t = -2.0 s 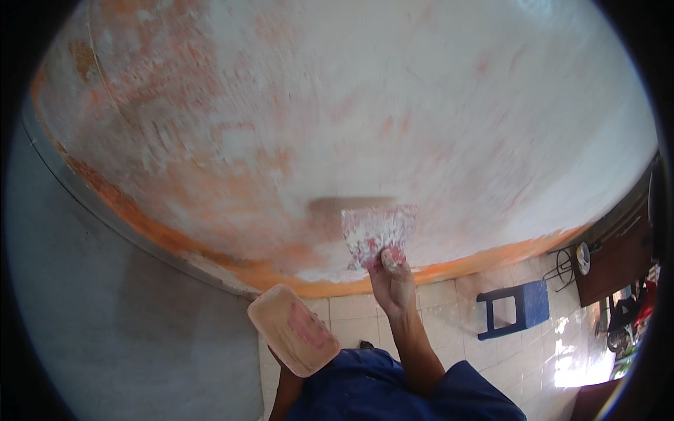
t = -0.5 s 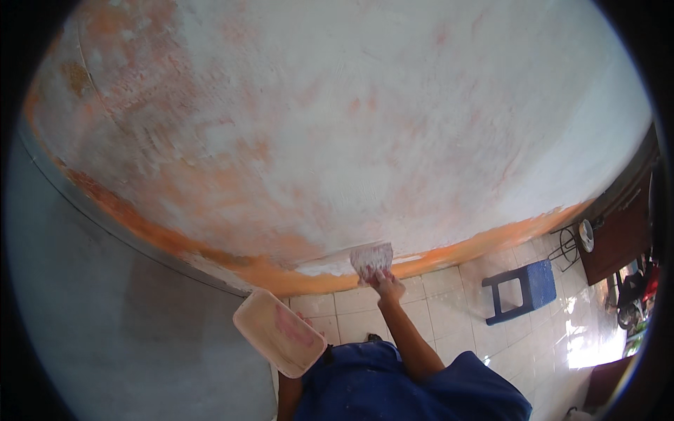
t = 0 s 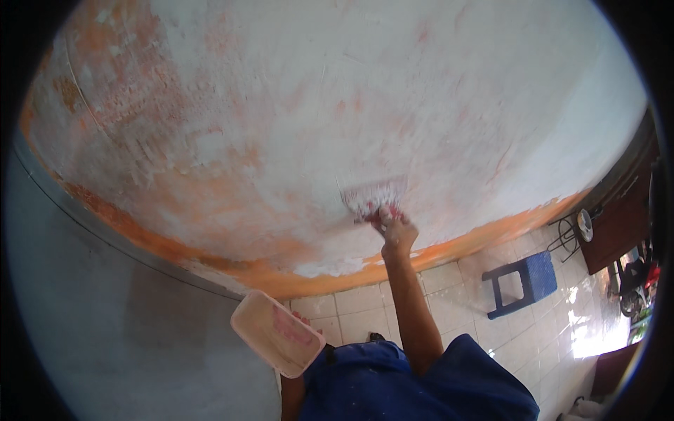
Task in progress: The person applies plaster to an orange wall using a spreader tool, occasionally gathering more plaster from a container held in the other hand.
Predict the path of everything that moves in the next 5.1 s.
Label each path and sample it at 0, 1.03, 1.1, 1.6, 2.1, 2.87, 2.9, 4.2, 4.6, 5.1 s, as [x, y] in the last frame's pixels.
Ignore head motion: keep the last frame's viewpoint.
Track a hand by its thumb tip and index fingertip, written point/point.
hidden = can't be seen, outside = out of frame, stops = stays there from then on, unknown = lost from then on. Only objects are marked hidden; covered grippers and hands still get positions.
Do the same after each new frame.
plaster-stained red spreader: [375, 198] [353, 260] [352, 238] [382, 264] [336, 208] [370, 233] [373, 242] [370, 201] [356, 258] [360, 259]
right hand: [384, 210]/[384, 208] [366, 272]/[367, 271] [364, 255]/[364, 253] [390, 276]/[390, 275] [346, 219]/[351, 219] [381, 241]/[383, 241] [382, 251]/[384, 252] [380, 212]/[383, 211] [370, 268]/[372, 267] [368, 269]/[371, 270]

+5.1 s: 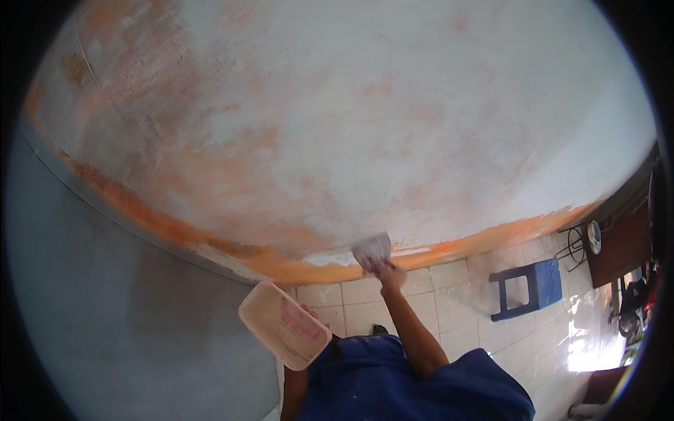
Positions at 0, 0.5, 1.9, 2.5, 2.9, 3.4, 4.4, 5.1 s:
plaster-stained red spreader: [372, 250] [386, 163] [415, 213] [413, 246] [412, 211] [383, 198] [359, 211] [371, 207]
pink rectangular plastic plaster container: [285, 325] [282, 328] [294, 325] [293, 325] [301, 322] [301, 325] [292, 330] [293, 326]
left hand: [270, 324]/[291, 306] [270, 328]/[290, 310] [279, 327]/[299, 306] [280, 328]/[302, 307] [286, 322]/[307, 301] [287, 324]/[307, 306] [278, 329]/[297, 309] [278, 326]/[300, 306]
right hand: [380, 262]/[382, 263] [402, 184]/[404, 185] [427, 227]/[427, 225] [422, 257]/[421, 257] [417, 219]/[418, 217] [400, 216]/[403, 209] [371, 224]/[375, 224] [383, 218]/[386, 218]

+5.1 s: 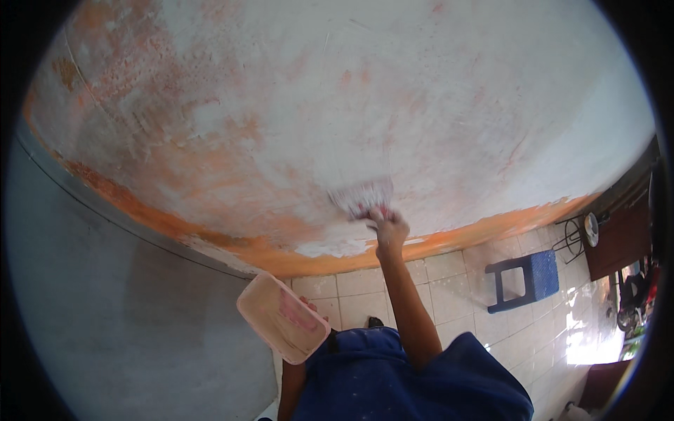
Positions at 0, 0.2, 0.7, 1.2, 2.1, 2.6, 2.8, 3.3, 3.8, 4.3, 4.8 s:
plaster-stained red spreader: [362, 197] [389, 261] [412, 187] [400, 225] [352, 173] [382, 259] [406, 204] [404, 251] [395, 198] [379, 222] [399, 254]
pink rectangular plastic plaster container: [283, 318] [287, 317] [290, 320] [295, 325] [301, 319] [287, 329] [285, 327] [286, 329] [294, 323] [290, 322] [289, 324]
left hand: [269, 318]/[291, 297] [274, 318]/[296, 299] [278, 320]/[298, 300] [282, 330]/[301, 307] [289, 319]/[312, 301] [278, 330]/[294, 311] [273, 326]/[293, 309] stops
right hand: [374, 208]/[378, 208] [393, 267]/[396, 266] [418, 194]/[421, 193] [413, 239]/[412, 237] [372, 192]/[376, 189] [393, 271]/[396, 268] [416, 218]/[416, 215] [411, 258]/[411, 258] [402, 206]/[405, 205] [392, 229]/[394, 228] [406, 265]/[409, 264]

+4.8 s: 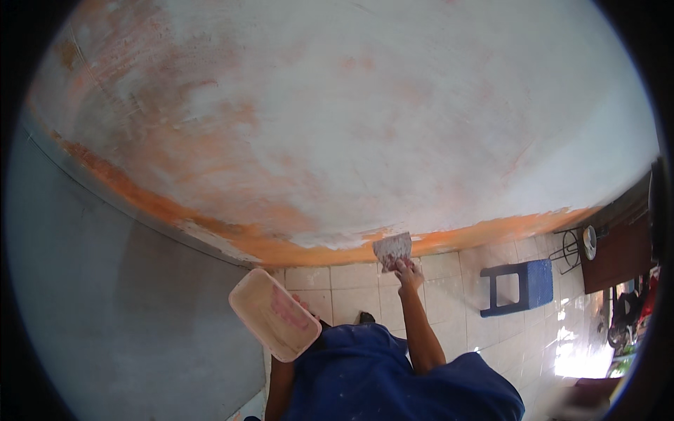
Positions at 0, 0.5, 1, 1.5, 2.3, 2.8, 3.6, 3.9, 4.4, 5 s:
plaster-stained red spreader: [393, 249] [356, 178] [385, 250] [342, 192] [389, 203] [357, 190] [357, 219] [384, 244] [370, 222] [370, 271]
right hand: [399, 261]/[403, 260] [370, 193]/[377, 192] [386, 257]/[391, 258] [355, 204]/[360, 205] [394, 215]/[399, 212] [372, 207]/[376, 204] [370, 233]/[373, 229] [387, 256]/[390, 252] [375, 226]/[377, 224] [377, 278]/[381, 278]

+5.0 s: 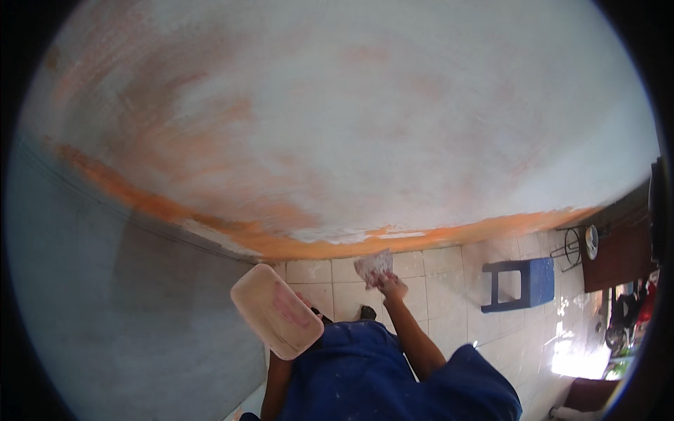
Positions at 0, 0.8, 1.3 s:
plaster-stained red spreader: [374, 267] [373, 301] [318, 316]
pink rectangular plastic plaster container: [277, 312] [309, 307] [314, 309]
left hand: [264, 308]/[283, 291] [268, 297]/[290, 272] [262, 305]/[286, 279]
right hand: [381, 275]/[385, 275] [404, 302]/[409, 299] [350, 318]/[339, 298]

